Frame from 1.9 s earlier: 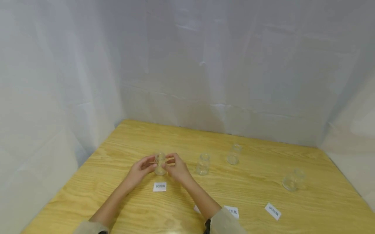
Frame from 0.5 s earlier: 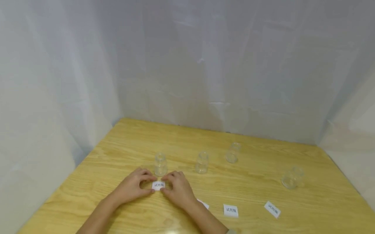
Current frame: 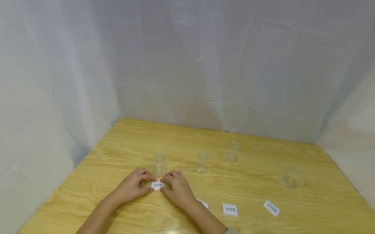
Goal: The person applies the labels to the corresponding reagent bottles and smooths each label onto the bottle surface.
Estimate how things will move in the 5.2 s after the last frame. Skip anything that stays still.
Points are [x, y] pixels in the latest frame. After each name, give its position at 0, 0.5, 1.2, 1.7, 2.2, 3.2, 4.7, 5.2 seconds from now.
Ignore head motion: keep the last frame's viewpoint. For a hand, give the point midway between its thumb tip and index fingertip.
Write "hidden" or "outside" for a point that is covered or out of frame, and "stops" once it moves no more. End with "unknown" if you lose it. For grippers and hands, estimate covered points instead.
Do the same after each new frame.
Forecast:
left hand: [152, 183] [153, 183] [153, 182] [153, 178] [153, 179] [153, 179] [148, 176] [141, 175]
right hand: [157, 183] [157, 183] [157, 183] [160, 176] [161, 175] [155, 179] [160, 176] [161, 175]

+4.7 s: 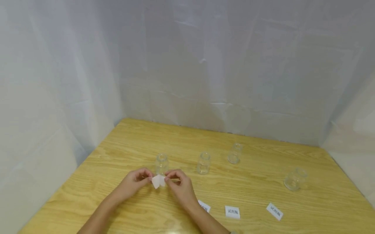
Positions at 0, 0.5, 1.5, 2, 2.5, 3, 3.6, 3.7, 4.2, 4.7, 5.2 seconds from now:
white printed label: [162, 181] [161, 179] [160, 180] [160, 181] [164, 181] [165, 181] [165, 176] [165, 176] [162, 176] stops
blank label backing paper: [156, 182] [151, 181] [135, 184] [131, 184] stops
left hand: [150, 177] [143, 175] [130, 176] [133, 173] [158, 179] [160, 181] [156, 177] [156, 177] [152, 173] [151, 166] [152, 166]

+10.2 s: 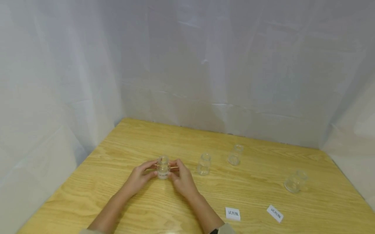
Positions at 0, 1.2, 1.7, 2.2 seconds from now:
right hand: [165, 167] [163, 168] [163, 166] [171, 162]

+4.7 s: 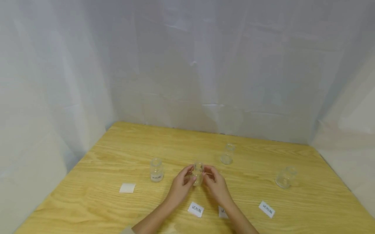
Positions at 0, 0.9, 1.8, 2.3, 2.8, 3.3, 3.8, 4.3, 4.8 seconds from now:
white printed label: [196, 209] [196, 209] [196, 205] [196, 204] [196, 204] [199, 196] stops
left hand: [190, 169] [190, 199] [190, 201] [190, 201] [191, 201] [190, 192] [191, 193] [191, 195] [191, 197]
right hand: [197, 168] [194, 200] [193, 202] [194, 201] [194, 200] [197, 191] [199, 190] [199, 192] [194, 196]

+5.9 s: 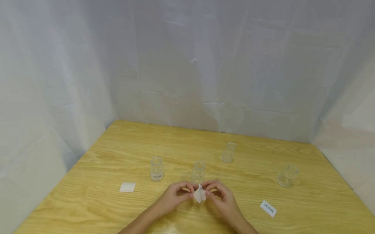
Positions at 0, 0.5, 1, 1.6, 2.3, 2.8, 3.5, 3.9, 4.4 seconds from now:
white printed label: [203, 194] [204, 191] [206, 187] [207, 187] [206, 188] [206, 188] [206, 190] [205, 189] [203, 187]
blank label backing paper: [197, 194] [196, 192] [192, 189] [181, 203] [181, 205] hidden hidden hidden [187, 209]
left hand: [189, 192] [187, 189] [182, 186] [171, 195] [173, 195] [195, 189] [201, 192] [198, 187] [195, 185]
right hand: [201, 190] [204, 186] [207, 182] [207, 181] [207, 182] [206, 182] [201, 187] [205, 182] [204, 184]

